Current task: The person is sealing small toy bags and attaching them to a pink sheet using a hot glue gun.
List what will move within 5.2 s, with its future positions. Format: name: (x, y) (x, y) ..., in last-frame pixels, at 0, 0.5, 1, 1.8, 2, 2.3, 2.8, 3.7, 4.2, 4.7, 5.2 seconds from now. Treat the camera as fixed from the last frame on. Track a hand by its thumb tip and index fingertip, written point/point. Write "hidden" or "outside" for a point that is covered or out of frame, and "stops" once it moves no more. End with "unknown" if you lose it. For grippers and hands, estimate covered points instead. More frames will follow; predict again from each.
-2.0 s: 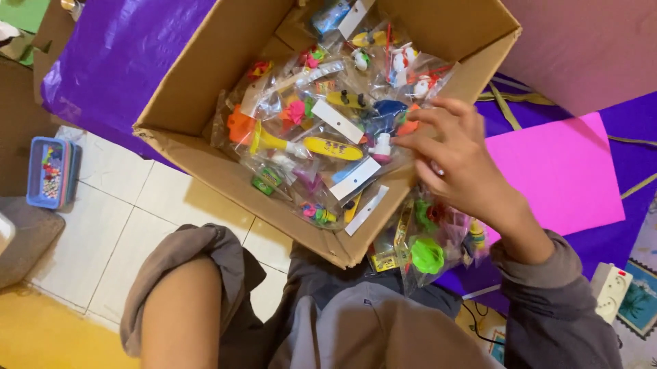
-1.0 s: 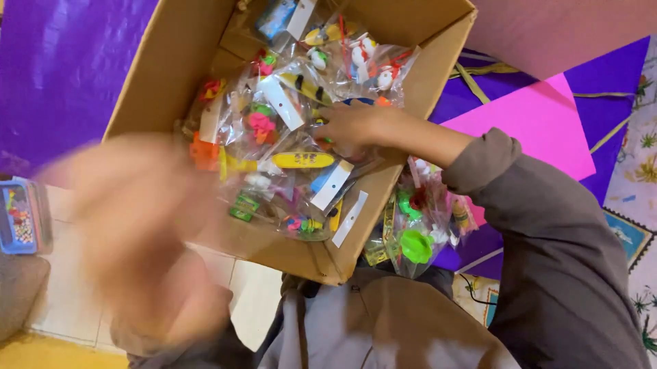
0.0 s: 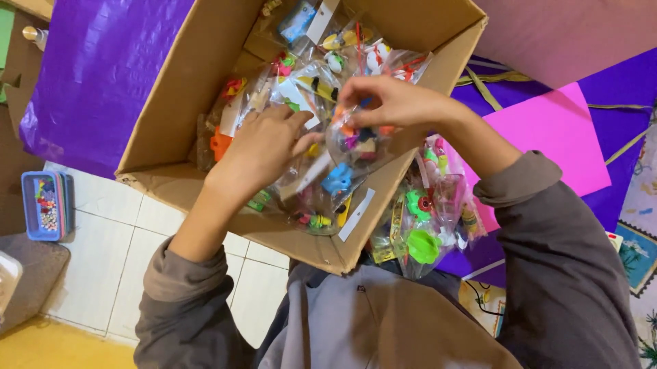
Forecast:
clear bag of orange and multicolored toys: (359, 138) (388, 141) (447, 204) (456, 222) (475, 221) (480, 232) (464, 204) (475, 206) (466, 209) (478, 257) (354, 218)
blue hot glue gun: hidden hidden hidden (552, 267) (552, 267) (552, 267) (552, 267) (571, 252) (566, 252) (586, 272) (586, 272)
left hand: (316, 137)/(308, 120) (382, 149)/(381, 127) (460, 227)/(469, 200) (492, 229)/(480, 192) (512, 229)/(513, 197) (529, 232)/(530, 223) (516, 187)/(513, 183) (539, 185)/(546, 176) (518, 192)/(527, 182) (549, 249)/(559, 230) (395, 204)/(396, 177)
right hand: (352, 126)/(344, 112) (401, 154)/(395, 90) (465, 236)/(457, 180) (488, 250)/(496, 224) (522, 240)/(514, 230) (536, 246)/(523, 240) (559, 298)/(599, 282) (561, 280)/(570, 256) (567, 276)/(575, 250) (595, 268)/(602, 245) (572, 232)/(576, 204)

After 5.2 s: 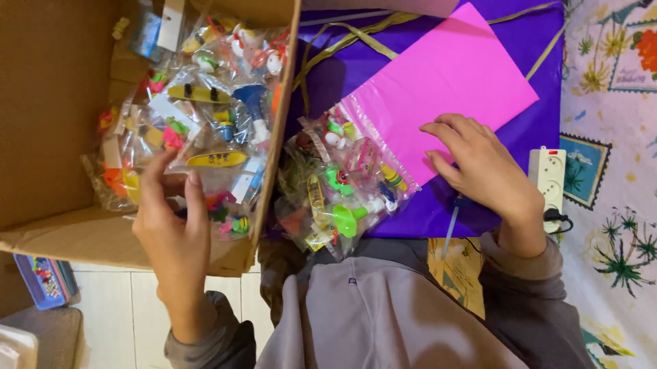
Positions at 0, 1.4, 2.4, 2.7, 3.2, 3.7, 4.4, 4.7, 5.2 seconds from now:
clear bag of orange and multicolored toys: (214, 200) (216, 206) (227, 222) stops
bagged yellow toy skateboard with white header: (217, 160) (231, 157) (259, 141) (309, 165) (361, 196) (379, 176) (377, 197) (379, 222) (392, 210)
left hand: (195, 179)/(176, 152) (167, 210)/(169, 170) (154, 183)/(140, 154) (244, 212)/(215, 175) (320, 215)/(331, 202) (379, 198)/(385, 179) (371, 202)/(386, 199) (397, 226)/(402, 219) (398, 208)/(402, 191)
right hand: (429, 158)/(424, 128) (206, 152)/(176, 151) (216, 142)/(195, 136) (290, 168)/(274, 157) (387, 196)/(376, 172) (410, 198)/(405, 180) (396, 242)/(396, 206) (424, 229)/(419, 211) (486, 226)/(483, 213)

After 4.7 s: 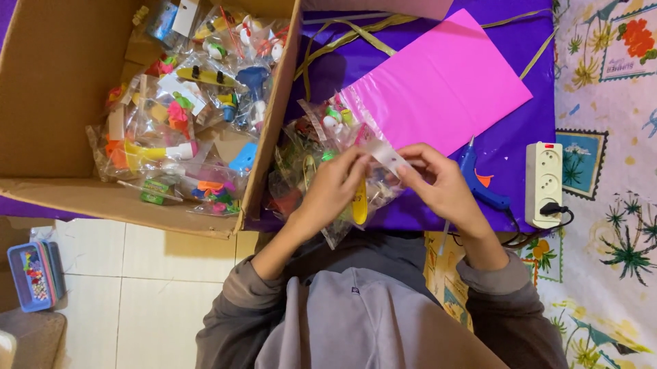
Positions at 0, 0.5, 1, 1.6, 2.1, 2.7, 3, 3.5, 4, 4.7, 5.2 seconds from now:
bagged yellow toy skateboard with white header: (362, 190) (378, 185) (370, 173) (347, 175) (365, 210) (386, 232) (396, 230) (396, 222) stops
blue hot glue gun: (470, 172) (470, 172) (468, 179) (431, 159) (450, 146) (438, 150) (431, 150) stops
left hand: (368, 160)/(374, 157) (372, 153)/(376, 135) (360, 139)/(364, 129) (338, 147)/(341, 133) (377, 179)/(377, 167) (401, 193)/(403, 176) (408, 191)/(411, 174) (398, 188)/(405, 167) (397, 192)/(405, 168) (399, 190)/(406, 172) (400, 190)/(407, 174)
right hand: (397, 170)/(392, 154) (462, 176)/(458, 161) (482, 213)/(490, 178) (422, 191)/(424, 165) (432, 166)/(431, 159) (432, 164)/(442, 162) (428, 163)/(438, 158) (425, 163)/(436, 153) (427, 162)/(437, 152) (427, 161)/(440, 155) (428, 160)/(443, 157)

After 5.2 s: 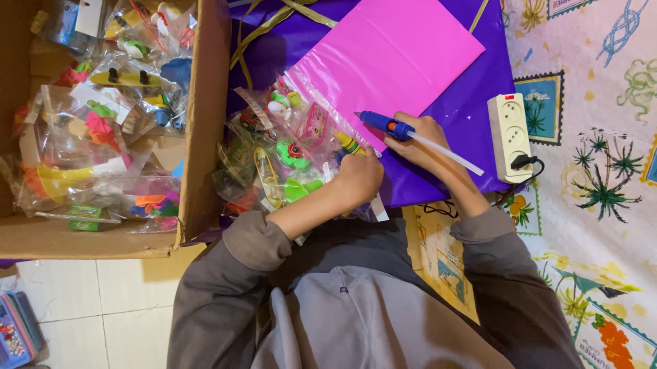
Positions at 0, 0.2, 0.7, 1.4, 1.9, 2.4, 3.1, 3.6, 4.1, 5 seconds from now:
bagged yellow toy skateboard with white header: (366, 209) (366, 209) (365, 209) (363, 207) (357, 204) (344, 166) (345, 157) (348, 152) stops
blue hot glue gun: (388, 125) (388, 125) (390, 125) (389, 122) (387, 126) (424, 116) (398, 108) (389, 110) (386, 114) (384, 115)
left hand: (364, 176)/(367, 158) (365, 176)/(368, 159) (365, 176)/(369, 160) (365, 184)/(368, 156) (381, 181)/(366, 158) (365, 127)/(362, 112) (351, 113)/(349, 98) (348, 116)/(345, 113) (349, 128)/(339, 121) (350, 130)/(342, 119)
right hand: (383, 139)/(397, 133) (382, 139)/(398, 134) (384, 139)/(400, 135) (383, 138)/(399, 137) (379, 144)/(401, 139) (400, 135)/(406, 136) (384, 135)/(390, 122) stops

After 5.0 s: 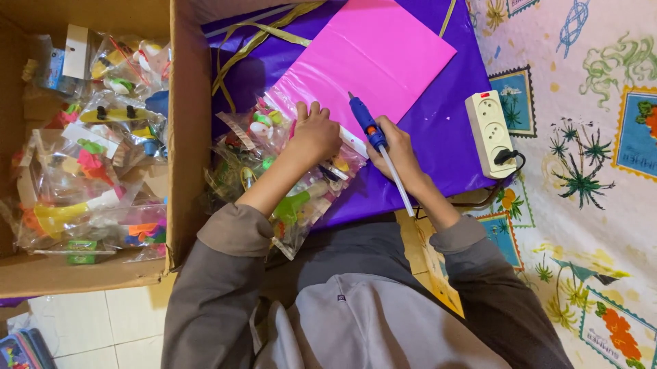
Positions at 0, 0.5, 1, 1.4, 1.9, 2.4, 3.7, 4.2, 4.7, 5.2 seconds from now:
bagged yellow toy skateboard with white header: (341, 162) (342, 164) (342, 162) (351, 167) (348, 174) (350, 172) (335, 179) (338, 163) (336, 158) (335, 157)
blue hot glue gun: (368, 124) (379, 121) (376, 122) (385, 120) (411, 133) (434, 149) (434, 155) (433, 157) (380, 151) (374, 147)
left hand: (338, 141)/(330, 131) (338, 143)/(329, 132) (339, 143)/(330, 136) (365, 144)/(350, 144) (359, 157)/(354, 148) (374, 161)/(353, 150) (357, 166)/(354, 157) (362, 139)/(345, 139) (358, 125)/(343, 131) (357, 128)/(345, 133)
right hand: (370, 145)/(372, 132) (373, 140)/(379, 128) (366, 139)/(370, 132) (368, 139)/(370, 131) (393, 149)/(393, 147) (416, 156)/(420, 168) (416, 160)/(419, 171) (411, 162)/(414, 167) (373, 165)/(387, 159) (368, 160)/(383, 155)

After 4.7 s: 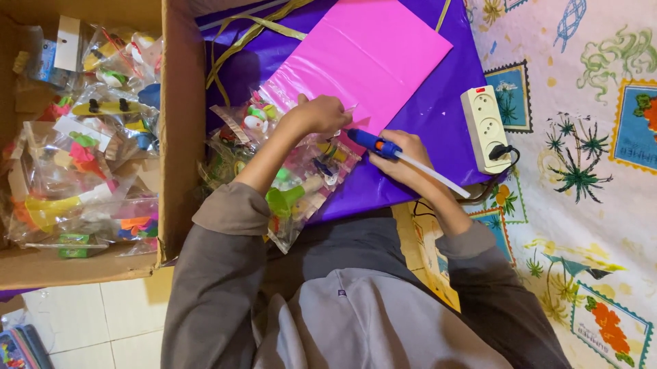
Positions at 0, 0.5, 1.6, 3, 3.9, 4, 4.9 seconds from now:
bagged yellow toy skateboard with white header: (331, 152) (330, 151) (330, 151) (332, 150) (333, 162) (331, 164) (334, 168)
blue hot glue gun: (375, 145) (370, 140) (370, 140) (369, 145) (416, 148) (414, 149) (411, 149)
left hand: (353, 118)/(339, 124) (352, 121)/(340, 127) (353, 121)/(340, 127) (354, 120)/(338, 128) (354, 133)/(337, 134) (351, 136)/(337, 132) (360, 147)/(343, 138)
right hand: (368, 159)/(382, 152) (363, 154)/(378, 148) (366, 152)/(381, 150) (375, 158)/(380, 148) (406, 161)/(418, 166) (403, 163)/(416, 166) (399, 160)/(410, 166)

